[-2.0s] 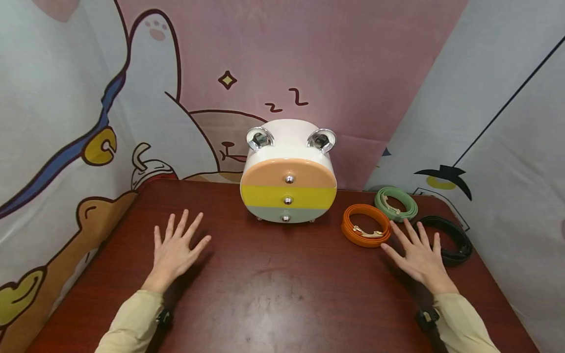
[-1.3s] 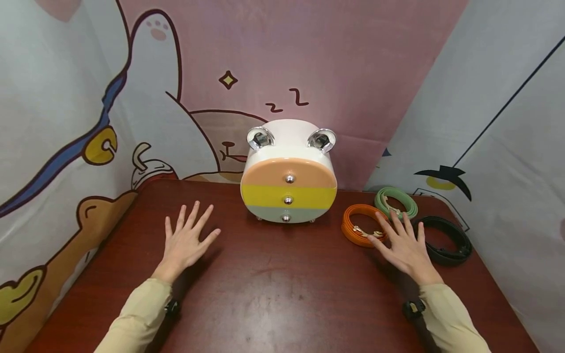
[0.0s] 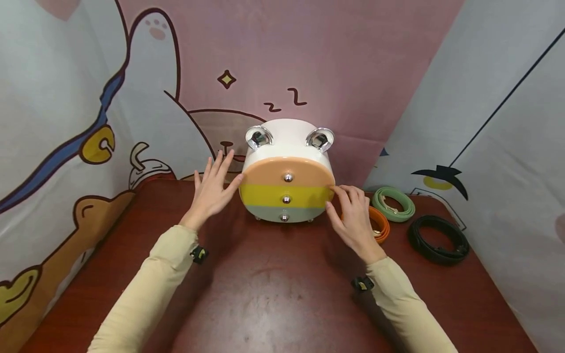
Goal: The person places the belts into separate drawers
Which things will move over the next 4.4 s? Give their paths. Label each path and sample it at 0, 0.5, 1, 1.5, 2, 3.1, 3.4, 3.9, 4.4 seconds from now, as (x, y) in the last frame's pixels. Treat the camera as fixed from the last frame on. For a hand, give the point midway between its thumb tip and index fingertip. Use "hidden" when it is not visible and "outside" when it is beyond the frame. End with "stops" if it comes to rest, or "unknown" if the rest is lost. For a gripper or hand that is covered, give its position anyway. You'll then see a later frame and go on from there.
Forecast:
orange drawer with silver knob: (288, 175) (288, 175) (288, 175) (288, 175) (287, 173) (287, 182) (288, 185) (288, 189) (288, 195)
left hand: (244, 163) (258, 139) (272, 132) (272, 136) stops
right hand: (334, 195) (312, 186) (298, 182) (292, 179) (291, 178) (292, 195) (293, 200) (294, 209) (294, 219)

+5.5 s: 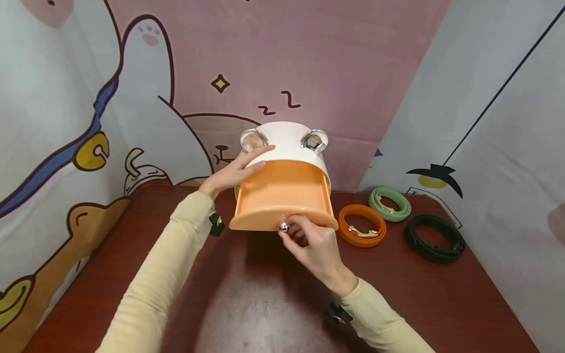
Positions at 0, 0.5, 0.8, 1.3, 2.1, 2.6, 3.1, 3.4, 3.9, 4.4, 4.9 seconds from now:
right hand: (289, 229) (294, 234) (322, 224) (353, 218) (374, 218) (385, 218) stops

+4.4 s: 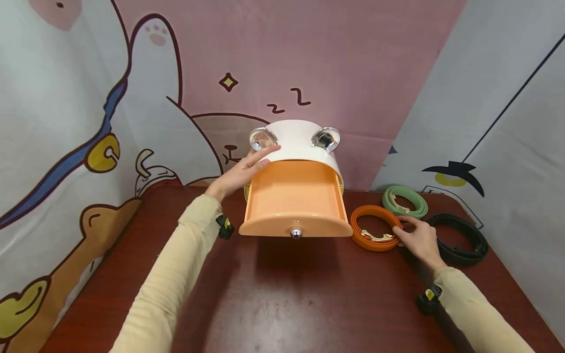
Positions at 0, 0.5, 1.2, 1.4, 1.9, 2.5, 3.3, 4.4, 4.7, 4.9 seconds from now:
coiled orange belt: (375, 228) (373, 229) (374, 224) (372, 220) (372, 213) (384, 194) (357, 183) (301, 185) (295, 187) (291, 188)
right hand: (403, 223) (401, 221) (401, 212) (399, 208) (401, 198) (417, 178) (390, 165) (333, 174) (326, 176) (321, 178)

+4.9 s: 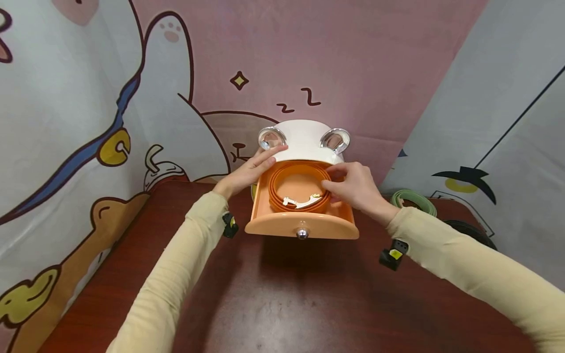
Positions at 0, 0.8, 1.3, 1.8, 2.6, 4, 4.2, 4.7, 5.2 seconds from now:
orange drawer with silver knob: (302, 217) (302, 217) (302, 217) (302, 217) (302, 214) (300, 203) (299, 198) (298, 183) (300, 180)
right hand: (329, 179) (335, 177) (341, 187) (330, 212) (313, 236) (305, 223) (305, 216) (306, 195) (305, 188)

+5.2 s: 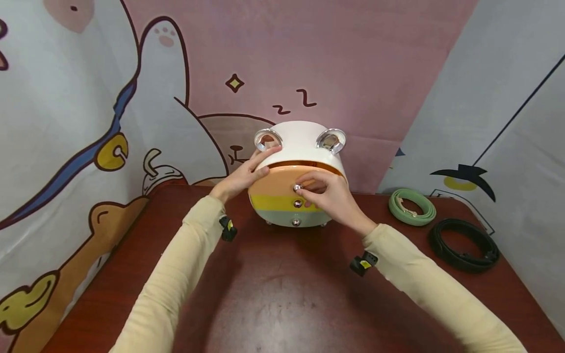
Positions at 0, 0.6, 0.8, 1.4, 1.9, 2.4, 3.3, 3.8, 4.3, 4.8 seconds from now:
right hand: (301, 188) (302, 183) (303, 182) (303, 181) (303, 180) (304, 181) (305, 185) (304, 206) stops

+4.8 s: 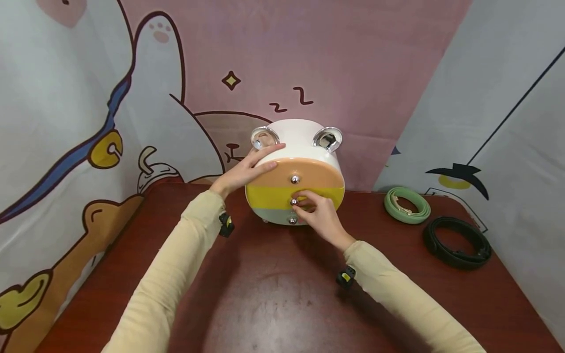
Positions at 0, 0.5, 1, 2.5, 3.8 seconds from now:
yellow drawer with silver knob: (292, 199) (293, 199) (295, 201) (296, 208) (296, 213)
right hand: (298, 204) (297, 203) (296, 206) (299, 220) (301, 227)

